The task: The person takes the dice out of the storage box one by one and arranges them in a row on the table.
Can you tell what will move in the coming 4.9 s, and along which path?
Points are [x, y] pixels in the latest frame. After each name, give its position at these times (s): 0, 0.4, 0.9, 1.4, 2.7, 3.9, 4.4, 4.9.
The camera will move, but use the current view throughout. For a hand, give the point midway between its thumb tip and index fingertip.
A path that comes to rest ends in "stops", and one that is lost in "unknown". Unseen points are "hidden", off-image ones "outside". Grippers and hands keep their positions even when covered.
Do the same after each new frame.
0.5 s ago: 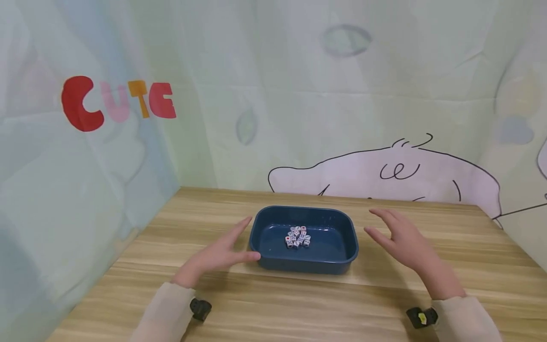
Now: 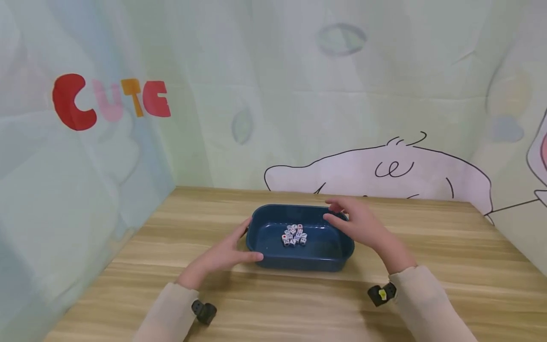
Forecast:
small white die: [303, 240] [303, 240] [303, 240] [303, 240] [302, 241] [313, 229] [344, 212] [362, 221]
right hand: [313, 209] [295, 218] [288, 224] [288, 232] [291, 240] [302, 227] [332, 212] [349, 221]

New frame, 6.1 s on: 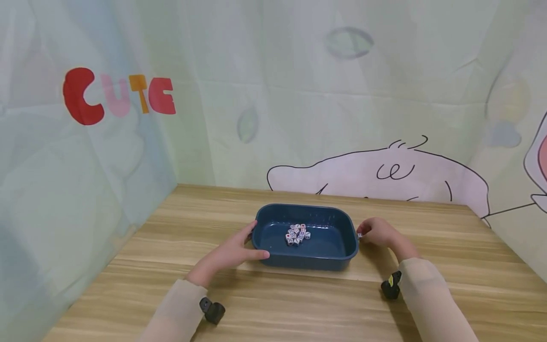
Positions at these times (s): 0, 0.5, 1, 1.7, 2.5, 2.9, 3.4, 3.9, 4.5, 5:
small white die: [308, 235] [308, 235] [308, 235] [308, 235] [308, 235] [308, 234] [308, 234] [308, 233] [312, 228] [327, 216]
right hand: [349, 237] [351, 229] [337, 211] [306, 218] [299, 230] [298, 233] [298, 235] [298, 234] [301, 229] [316, 216]

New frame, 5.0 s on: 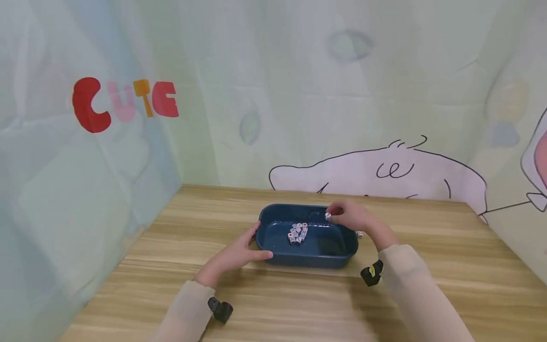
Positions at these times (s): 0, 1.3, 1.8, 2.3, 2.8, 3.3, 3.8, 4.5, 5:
small white die: [328, 216] [373, 223] [370, 231] stops
right hand: [317, 215] [360, 226] [358, 232] [358, 235] [357, 236] [337, 211] [301, 221] [291, 236] [292, 239]

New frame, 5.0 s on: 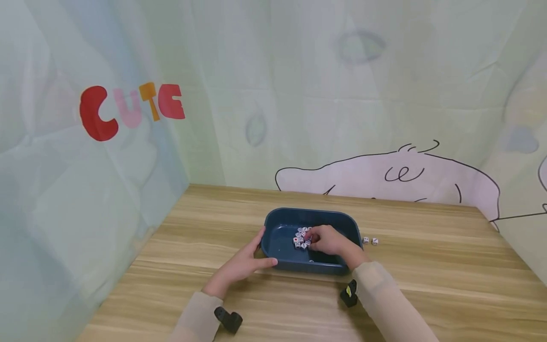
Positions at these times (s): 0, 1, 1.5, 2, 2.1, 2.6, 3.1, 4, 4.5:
small white die: [309, 241] [315, 238] [352, 223] [376, 226] [379, 229] [383, 237] [382, 241] stops
right hand: [297, 243] [303, 238] [339, 223] [362, 228] [364, 230] [369, 238] [369, 242] [371, 234] [350, 220]

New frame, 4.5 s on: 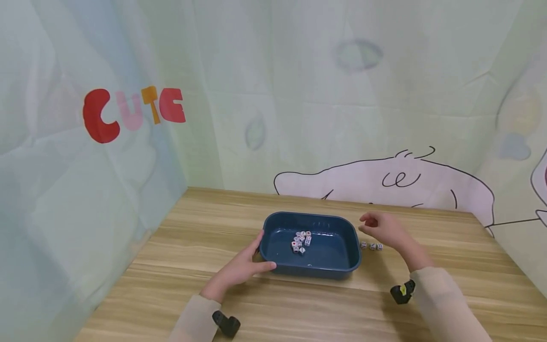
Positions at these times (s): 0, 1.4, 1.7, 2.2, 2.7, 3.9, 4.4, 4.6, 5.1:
small white die: [302, 250] [302, 250] [302, 250] [302, 251] [304, 251] [357, 227] [380, 231] [385, 232] [388, 239]
right hand: [348, 224] [293, 247] [292, 248] [292, 250] [294, 250] [345, 228] [366, 231] [371, 233] [375, 240]

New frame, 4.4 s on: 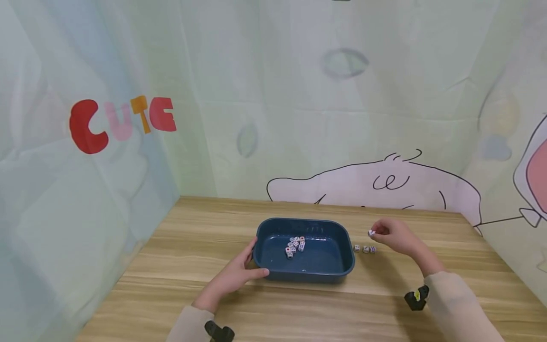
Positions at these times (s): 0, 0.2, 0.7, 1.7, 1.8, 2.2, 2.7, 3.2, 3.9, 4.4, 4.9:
small white die: [372, 233] [377, 234] [381, 241] [381, 247] stops
right hand: [358, 234] [364, 236] [368, 242] [368, 248] [368, 248] [368, 249] [368, 249] [367, 238] [338, 227] [319, 230] [305, 236]

